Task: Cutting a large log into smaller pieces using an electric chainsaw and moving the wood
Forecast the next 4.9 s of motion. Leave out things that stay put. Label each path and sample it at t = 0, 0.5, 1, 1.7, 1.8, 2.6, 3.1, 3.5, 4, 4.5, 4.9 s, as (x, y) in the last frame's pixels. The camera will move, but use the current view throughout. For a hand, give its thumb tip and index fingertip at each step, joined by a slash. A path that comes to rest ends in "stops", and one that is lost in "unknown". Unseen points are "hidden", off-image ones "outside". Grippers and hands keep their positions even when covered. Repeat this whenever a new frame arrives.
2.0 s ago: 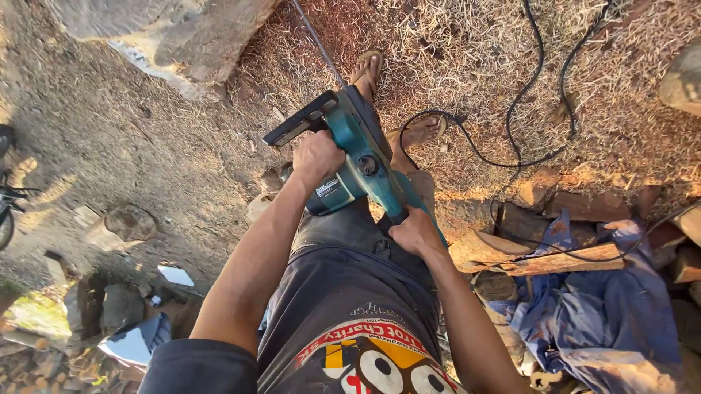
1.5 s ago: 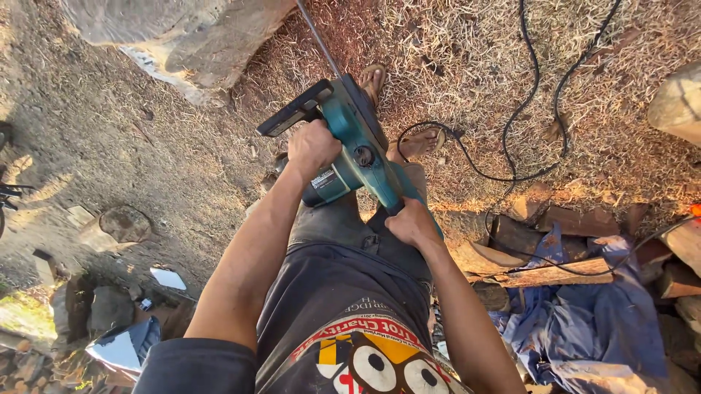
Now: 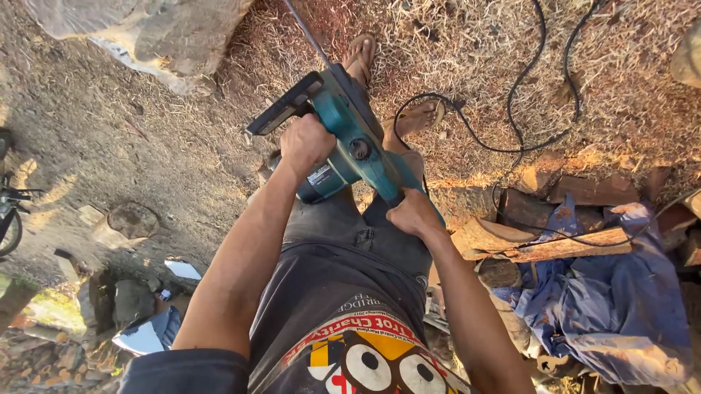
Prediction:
teal corded electric chainsaw: (347, 137) (350, 138) (350, 137) (333, 120) (335, 121) (339, 125) (341, 128) (343, 130) (346, 130) stops
left hand: (324, 140)/(321, 133) (326, 142)/(323, 134) (326, 143)/(324, 136) (311, 126)/(308, 120) (311, 126)/(308, 120) (315, 129)/(312, 124) (317, 132)/(315, 128) (322, 135)/(318, 130) stops
right hand: (387, 214)/(391, 200) (393, 217)/(393, 205) (392, 214)/(391, 202) (381, 197)/(376, 183) (381, 199)/(375, 187) (385, 201)/(378, 191) (383, 202)/(379, 191) stops

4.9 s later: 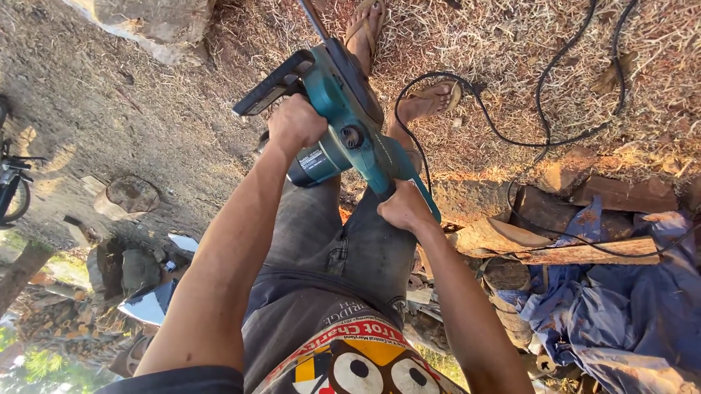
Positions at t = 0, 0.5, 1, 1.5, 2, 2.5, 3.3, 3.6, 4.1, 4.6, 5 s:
right hand: (380, 212)/(379, 197) (381, 212)/(380, 198) (382, 211)/(381, 197) (381, 211)/(383, 193) (379, 207)/(384, 188) (378, 206)/(383, 188) (375, 203)/(380, 186) stops

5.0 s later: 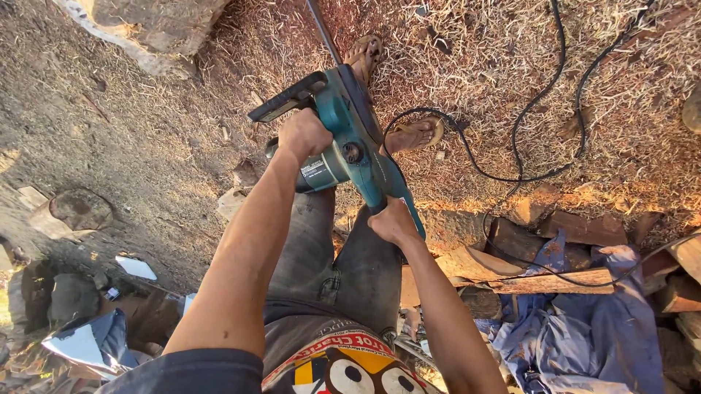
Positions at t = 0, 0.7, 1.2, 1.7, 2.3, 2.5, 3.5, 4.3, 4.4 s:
teal corded electric chainsaw: (344, 139) (343, 137) (343, 136) (366, 146) (352, 153) (316, 144) (351, 120) (361, 119) (362, 122)
left hand: (327, 136)/(320, 133) (326, 138)/(318, 134) (326, 137)/(319, 134) (346, 146)/(346, 139) (354, 157)/(322, 153) (313, 137)/(281, 145) (343, 116)/(322, 124) (355, 125)/(333, 123) (355, 127)/(333, 128)
right hand: (372, 222)/(373, 208) (371, 223)/(369, 210) (371, 221)/(371, 208) (378, 236)/(386, 224) (357, 228)/(382, 219) (337, 226)/(353, 214) (369, 193)/(388, 179) (376, 179)/(393, 166) (377, 179)/(391, 167)

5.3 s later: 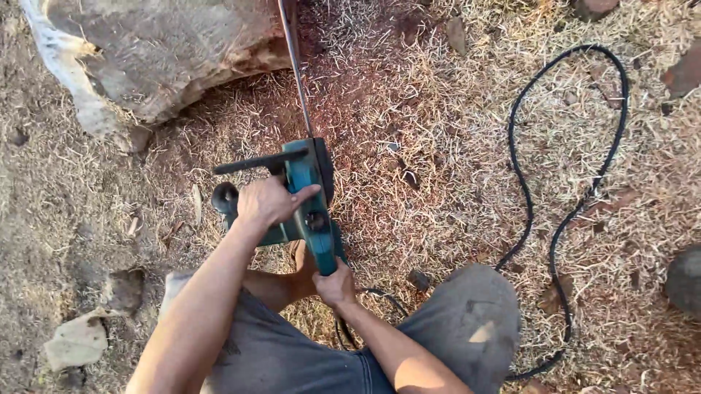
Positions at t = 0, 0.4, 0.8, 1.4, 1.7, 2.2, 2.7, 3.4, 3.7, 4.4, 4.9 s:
teal corded electric chainsaw: (310, 201) (309, 205) (307, 195) (313, 215) (322, 204) (313, 205) (316, 203) (314, 198) (314, 198) (316, 185) (314, 179)
left hand: (315, 193)/(285, 203) (317, 189)/(283, 202) (319, 175)/(285, 184) (333, 187)/(300, 196) (343, 196)/(307, 200) (333, 202)/(298, 203) (331, 198)/(299, 200) (334, 192)/(296, 195) (332, 192)/(295, 195) (335, 177)/(295, 179) (333, 170)/(292, 172)
right hand: (312, 279)/(318, 269) (314, 281)/(320, 267) (315, 273)/(320, 259) (307, 281)/(311, 274) (318, 281)/(323, 272) (321, 282)/(323, 270) (326, 282)/(326, 270) (325, 275)/(325, 265) (324, 276)/(323, 267) (326, 263)/(326, 254) (324, 260)/(323, 249)

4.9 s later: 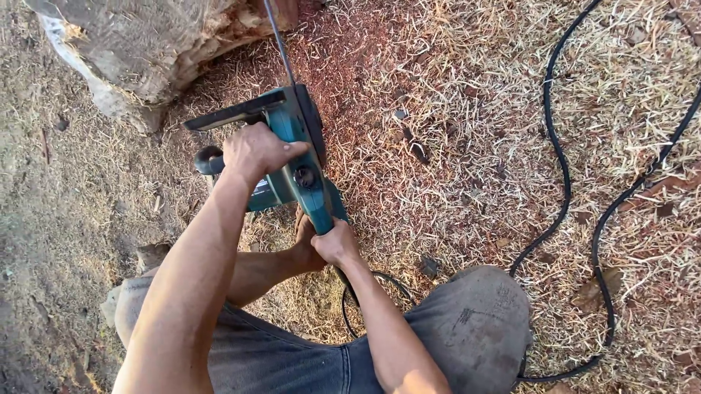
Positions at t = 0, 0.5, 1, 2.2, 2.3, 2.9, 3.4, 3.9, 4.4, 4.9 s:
teal corded electric chainsaw: (297, 154) (297, 159) (297, 156) (283, 141) (283, 143) (285, 152) (283, 143) (277, 132) (290, 162) (246, 206)
left hand: (308, 145)/(268, 148) (310, 150)/(271, 152) (310, 149)/(270, 153) (299, 130)/(255, 136) (299, 131)/(255, 136) (299, 142)/(260, 142) (297, 134)/(256, 137) (290, 118)/(249, 122) (302, 155)/(269, 154) (228, 167)/(204, 185)
right hand: (314, 242)/(318, 229) (315, 246)/(318, 234) (315, 246)/(316, 235) (299, 228)/(304, 220) (299, 227)/(304, 221) (295, 231)/(302, 226) (295, 229)/(300, 224) (296, 224)/(299, 215) (284, 261)/(303, 256) (222, 356)/(281, 347)

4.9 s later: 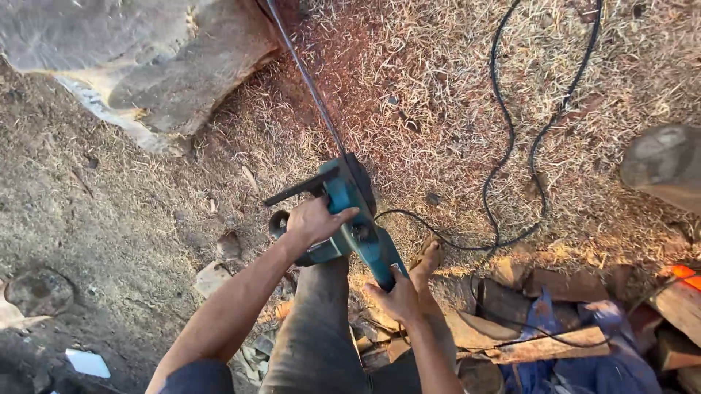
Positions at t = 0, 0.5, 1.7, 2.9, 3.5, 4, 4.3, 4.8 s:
teal corded electric chainsaw: (349, 217) (309, 170) (317, 163) (345, 177) (326, 166) (326, 162) (324, 164) (313, 159)
left hand: (355, 211)/(331, 215) (312, 155)/(284, 169) (324, 148)/(294, 164) (349, 162)/(321, 178) (331, 148)/(301, 160) (331, 148)/(302, 161) (331, 147)/(302, 161) (319, 140)/(290, 155)
right hand: (364, 285)/(381, 274) (335, 257)/(347, 242) (350, 258)/(353, 248) (378, 260)/(385, 246) (358, 252)/(371, 231) (358, 249)/(365, 231) (359, 249)/(364, 232) (345, 247)/(351, 231)

